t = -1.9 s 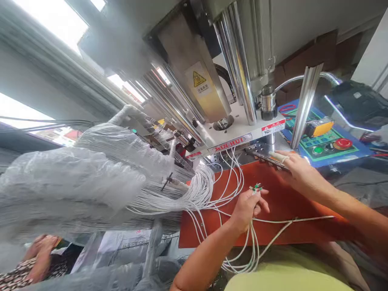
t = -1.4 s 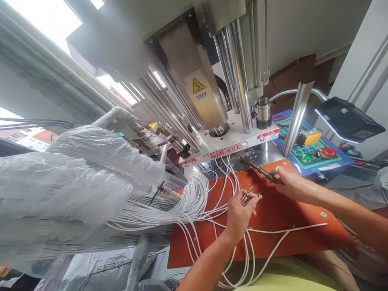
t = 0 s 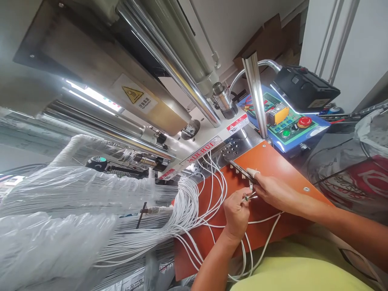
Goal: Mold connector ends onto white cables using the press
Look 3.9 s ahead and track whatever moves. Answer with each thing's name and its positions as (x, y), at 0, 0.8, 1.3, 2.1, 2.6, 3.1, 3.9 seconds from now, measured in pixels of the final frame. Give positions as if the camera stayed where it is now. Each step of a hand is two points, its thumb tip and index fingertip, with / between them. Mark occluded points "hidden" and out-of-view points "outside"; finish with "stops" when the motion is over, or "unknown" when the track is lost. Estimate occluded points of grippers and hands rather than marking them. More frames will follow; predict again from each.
bunch of white cables with green connectors: (247, 247) (241, 230) (240, 228) (244, 233) (240, 230) (238, 228) (241, 228)
left hand: (245, 198)/(252, 192) (236, 181)/(245, 185) (234, 178)/(237, 176) (243, 185)/(245, 188) (238, 180)/(238, 175) (225, 174)/(229, 171) (237, 179)/(236, 178)
right hand: (256, 185)/(248, 178) (249, 190)/(245, 173) stops

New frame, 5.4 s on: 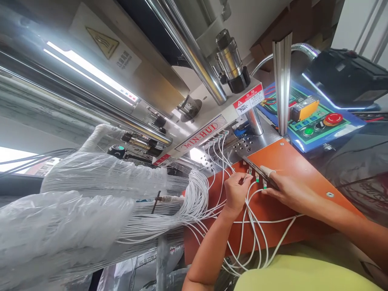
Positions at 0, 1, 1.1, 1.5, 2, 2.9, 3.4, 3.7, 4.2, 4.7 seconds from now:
left hand: (251, 177)/(252, 177) (248, 177)/(253, 179) (248, 177)/(253, 179) (248, 178)/(253, 180) (248, 177)/(253, 180) (232, 168)/(234, 167) (241, 171)/(246, 172) stops

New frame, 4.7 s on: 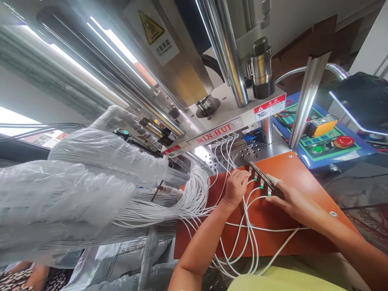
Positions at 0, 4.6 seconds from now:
metal connector fixture bar: (266, 179) (276, 188)
bunch of white cables with molded ends: (222, 167) (191, 195)
left hand: (247, 176)/(253, 176) (181, 167)/(179, 170)
right hand: (268, 196)/(265, 180) (295, 172)/(297, 174)

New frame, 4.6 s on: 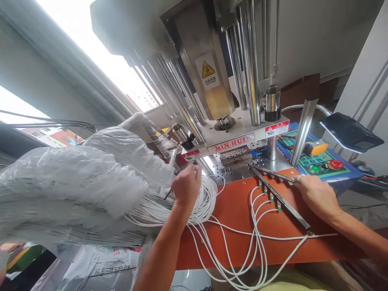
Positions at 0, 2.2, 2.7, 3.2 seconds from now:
bunch of white cables with green connectors: (256, 234) (242, 191) stops
left hand: (200, 167)/(196, 171) (225, 156)/(227, 154) (222, 161)/(227, 154) (222, 161)/(230, 154)

